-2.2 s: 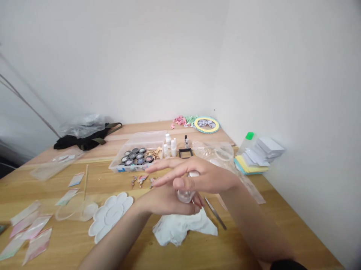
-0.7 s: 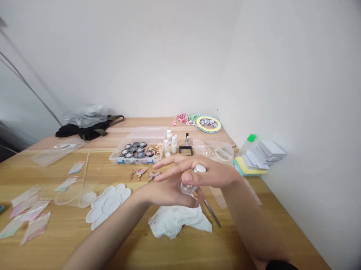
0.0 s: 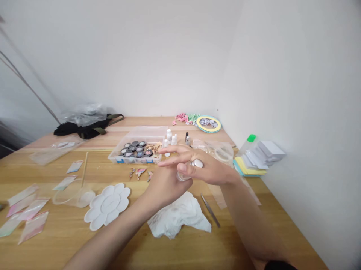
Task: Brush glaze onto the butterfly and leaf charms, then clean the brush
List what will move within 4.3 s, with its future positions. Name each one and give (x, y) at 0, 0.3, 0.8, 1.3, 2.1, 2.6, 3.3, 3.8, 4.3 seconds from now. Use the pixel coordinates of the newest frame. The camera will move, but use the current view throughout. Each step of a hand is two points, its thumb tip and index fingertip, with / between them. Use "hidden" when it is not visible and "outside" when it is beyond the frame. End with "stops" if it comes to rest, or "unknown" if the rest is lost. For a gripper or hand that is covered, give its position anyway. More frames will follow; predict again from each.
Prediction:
small clear glass jar with silver lid: (189, 170) (186, 171) (190, 155) (186, 161) (185, 162) (187, 156) (182, 137) stops
left hand: (186, 175)/(196, 165) (190, 176)/(195, 165) (150, 180)/(152, 173) (143, 185)/(145, 175) (144, 185)/(148, 178) (141, 185)/(146, 178) (136, 184)/(142, 177) stops
right hand: (177, 170)/(155, 171) (170, 172)/(155, 169) (182, 143)/(181, 145) (175, 158)/(183, 145) (178, 156)/(183, 153) (182, 147)/(183, 143) (177, 135)/(179, 132) (180, 135)/(182, 132) unknown

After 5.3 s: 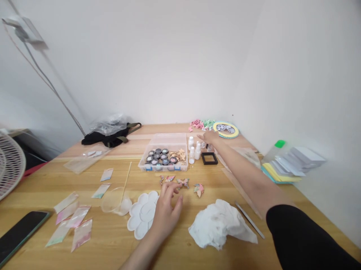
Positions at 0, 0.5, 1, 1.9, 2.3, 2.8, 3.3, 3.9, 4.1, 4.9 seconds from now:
right hand: (201, 140)/(202, 136) (200, 142)/(201, 139) (199, 142)/(202, 139) (198, 140)/(200, 137) (196, 140)/(197, 136) (205, 166)/(198, 164) (198, 173)/(196, 171) (192, 163)/(189, 166) stops

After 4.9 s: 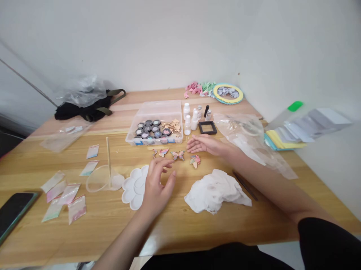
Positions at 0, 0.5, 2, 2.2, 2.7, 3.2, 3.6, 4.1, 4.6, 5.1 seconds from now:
crumpled white tissue: (216, 191) (216, 191) (214, 194) (185, 223) (221, 184) (214, 184) (220, 190) (216, 185) (226, 183) (221, 179)
left hand: (172, 170)/(174, 163) (172, 171)/(175, 163) (145, 159)/(149, 158) (146, 160)/(150, 158) (147, 164)/(152, 161) (161, 169)/(165, 164) (165, 170)/(170, 166) (171, 172)/(174, 168) stops
right hand: (188, 136)/(185, 141) (188, 135)/(185, 142) (198, 220)/(190, 199) (176, 257)/(164, 235) (212, 193)/(204, 181) (200, 188)/(194, 182) (203, 191)/(200, 194) (199, 190)/(194, 187) (212, 185)/(204, 185) (210, 180)/(200, 180)

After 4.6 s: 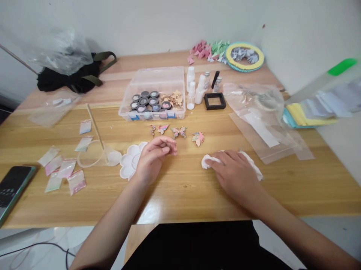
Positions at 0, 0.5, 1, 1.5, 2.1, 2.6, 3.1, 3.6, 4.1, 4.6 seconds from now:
crumpled white tissue: (230, 162) (225, 158) (223, 157) (219, 156) (226, 158) (204, 170) (199, 169) (200, 169) (201, 167) (194, 163)
left hand: (171, 149)/(174, 144) (171, 150)/(174, 143) (171, 150)/(175, 145) (173, 151)/(176, 145) (172, 150)/(175, 145) (186, 157)/(187, 150) (190, 165)/(193, 153) (189, 165)/(195, 158) (191, 161)/(190, 158) (176, 153)/(178, 145)
right hand: (215, 163)/(207, 163) (213, 158)/(203, 159) (215, 158)/(201, 155) (201, 159)/(199, 161) (215, 156)/(209, 157) (200, 159)/(193, 152) (192, 166)/(190, 157) (193, 167)/(193, 160) (192, 167)/(194, 154) (202, 165)/(195, 146)

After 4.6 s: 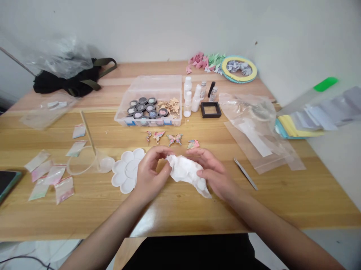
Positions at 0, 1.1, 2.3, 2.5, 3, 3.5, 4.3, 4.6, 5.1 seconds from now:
crumpled white tissue: (188, 173) (184, 179) (186, 164) (186, 164) (192, 166) (195, 169) (188, 164) (191, 162) (191, 164)
left hand: (170, 161)/(172, 153) (178, 166)/(181, 155) (179, 162)/(170, 149) (178, 162)/(171, 149) (180, 170)/(185, 152) (179, 170)/(172, 142) (178, 163)/(176, 156) (181, 164)/(178, 159) (183, 166)/(186, 162)
right hand: (196, 174)/(189, 154) (187, 175)/(190, 153) (194, 171)/(185, 162) (191, 170)/(195, 156) (191, 167)/(197, 150) (192, 165)/(195, 150) (185, 175)/(187, 152) (186, 169)/(197, 148) (186, 171)/(189, 158)

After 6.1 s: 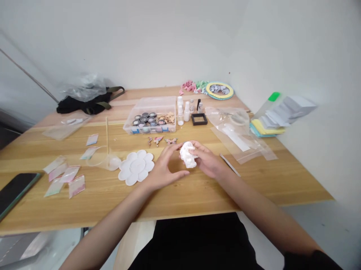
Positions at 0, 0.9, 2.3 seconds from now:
crumpled white tissue: (188, 154) (183, 154) (270, 154)
left hand: (189, 171)/(184, 145) (180, 160)/(182, 150) (182, 166)/(189, 152)

